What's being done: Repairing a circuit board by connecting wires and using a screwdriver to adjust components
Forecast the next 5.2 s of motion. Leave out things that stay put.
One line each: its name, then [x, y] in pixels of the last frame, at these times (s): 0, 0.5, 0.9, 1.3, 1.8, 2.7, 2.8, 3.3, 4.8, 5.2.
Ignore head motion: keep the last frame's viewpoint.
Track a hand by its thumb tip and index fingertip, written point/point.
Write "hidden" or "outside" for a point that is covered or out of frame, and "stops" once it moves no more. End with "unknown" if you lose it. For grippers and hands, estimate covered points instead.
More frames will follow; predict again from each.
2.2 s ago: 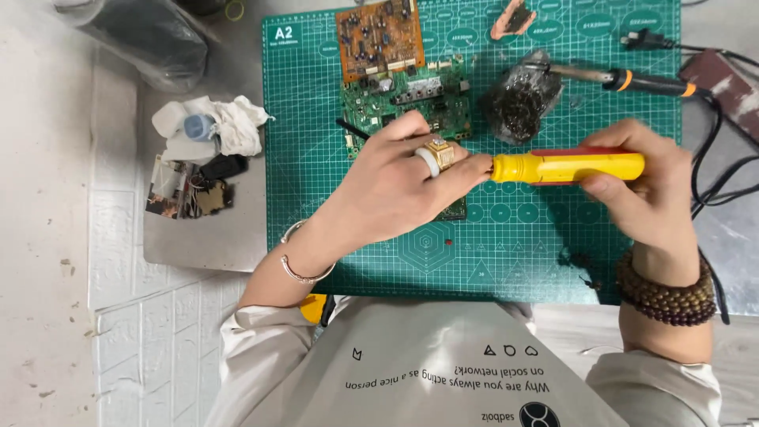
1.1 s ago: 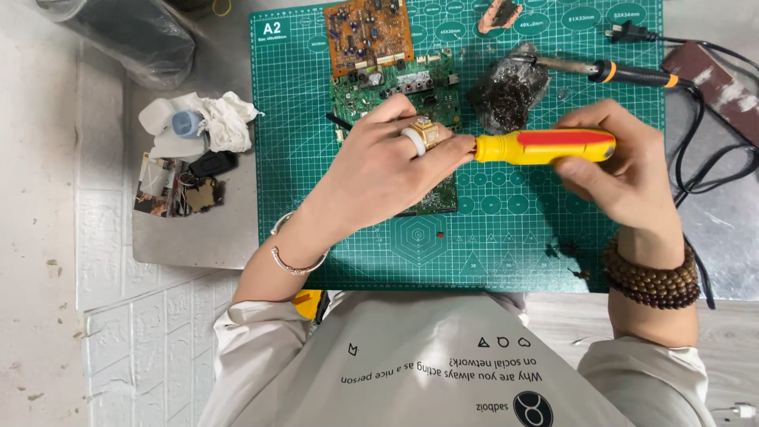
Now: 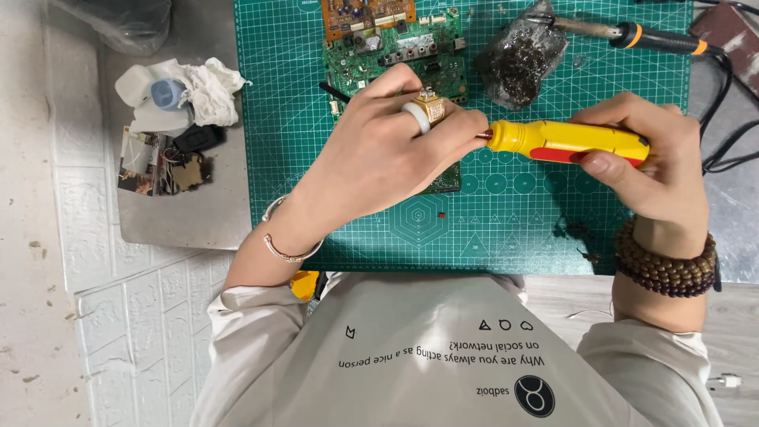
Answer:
yellow and red screwdriver: [560, 142] [569, 146] [568, 147] [572, 148] [572, 149] [569, 139] [565, 137] [565, 131] [571, 131] [577, 140]
left hand: [484, 127]/[470, 122] [474, 127]/[480, 126] [483, 128]/[474, 127] [479, 131]/[475, 132] [476, 123]/[475, 133] [483, 123]/[481, 124] [482, 121]/[478, 120] [469, 112]/[482, 113] [481, 124]/[481, 107] [487, 134]/[479, 123]
right hand: [589, 156]/[571, 129] [598, 162]/[583, 126] [600, 161]/[583, 127] [609, 147]/[586, 129] [615, 146]/[585, 130] [613, 134]/[579, 133] [596, 147]/[578, 120] [594, 140]/[586, 116] [591, 155]/[596, 104] [600, 164]/[602, 110]

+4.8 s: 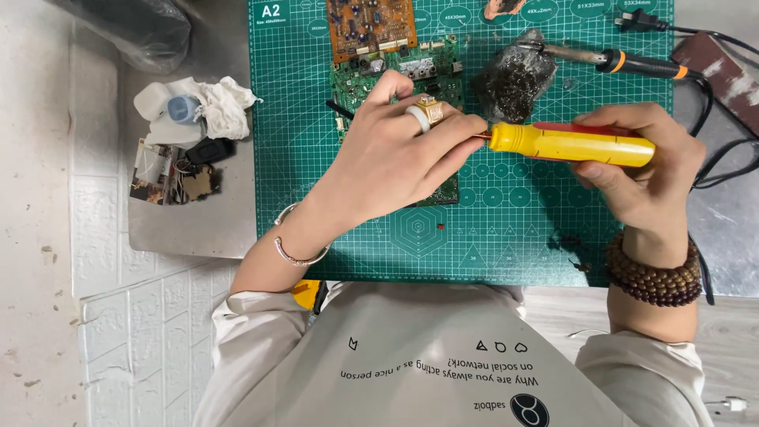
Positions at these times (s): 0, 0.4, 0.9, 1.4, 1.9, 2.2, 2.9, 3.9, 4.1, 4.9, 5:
yellow and red screwdriver: [563, 144] [569, 152] [570, 155] [561, 148] [552, 136] [556, 138] [564, 143] [561, 141] [562, 138] [549, 129] [548, 129]
left hand: [480, 135]/[479, 121] [485, 145]/[478, 135] [490, 145]/[478, 140] [474, 127]/[475, 129] [475, 126]/[475, 120] [483, 131]/[475, 124] [485, 145]/[481, 126] [482, 132]/[479, 123] [475, 124]/[478, 117] [471, 117]/[476, 103] [462, 112]/[477, 98]
right hand: [583, 167]/[587, 121] [591, 176]/[592, 126] [592, 177]/[596, 128] [582, 166]/[584, 125] [580, 142]/[568, 125] [583, 148]/[573, 123] [595, 152]/[583, 125] [582, 157]/[585, 123] [574, 158]/[582, 125] [551, 151]/[565, 114] [554, 145]/[562, 117]

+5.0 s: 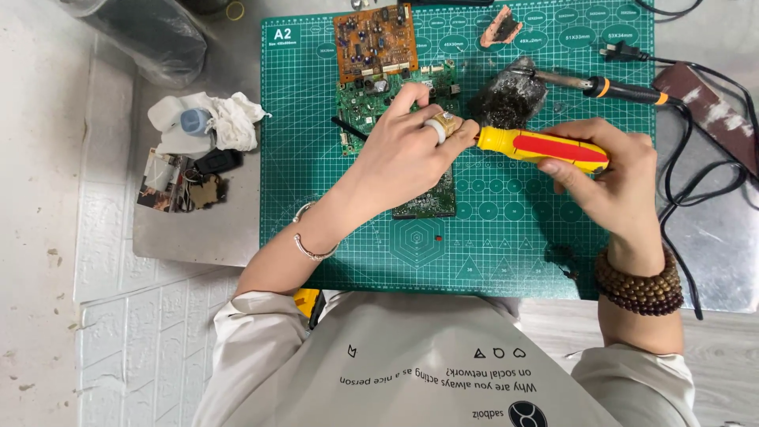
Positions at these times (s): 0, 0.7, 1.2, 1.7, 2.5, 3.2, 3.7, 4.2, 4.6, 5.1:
yellow and red screwdriver: [537, 147] [536, 147] [543, 147] [548, 157] [555, 166] [548, 158] [550, 156] [558, 158] [558, 172] [560, 175]
left hand: [458, 130]/[472, 119] [451, 132]/[473, 119] [473, 141]/[478, 125] [473, 153]/[470, 138] [489, 162]/[478, 148] [484, 152]/[478, 136] [480, 144]/[475, 134] [484, 153]/[482, 140] [485, 169]/[478, 154] [488, 167]/[478, 157]
right hand: [544, 162]/[550, 137] [541, 160]/[546, 143] [553, 150]/[554, 137] [562, 166]/[558, 145] [572, 176]/[564, 149] [569, 162]/[563, 158] [564, 161]/[557, 146] [575, 161]/[565, 144] [576, 189]/[563, 153] [573, 197]/[568, 157]

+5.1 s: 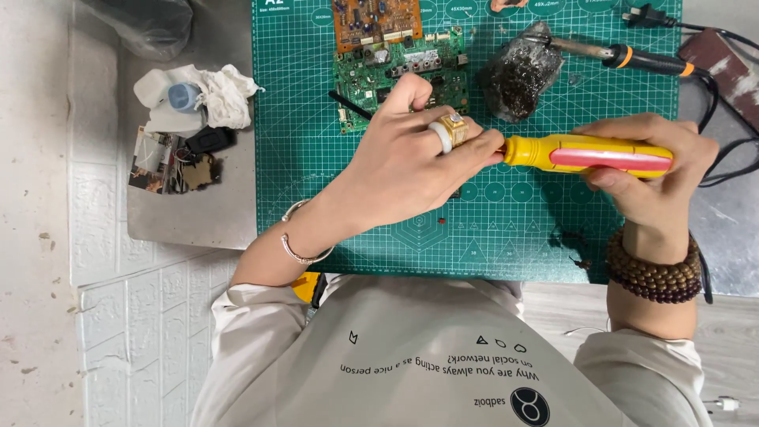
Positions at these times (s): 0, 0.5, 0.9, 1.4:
left hand: [500, 147]/[490, 136] [506, 164]/[490, 145] [494, 155]/[492, 144] [501, 159]/[491, 146]
right hand: [591, 179]/[586, 135] [596, 190]/[589, 139] [599, 186]/[591, 137] [608, 159]/[580, 143]

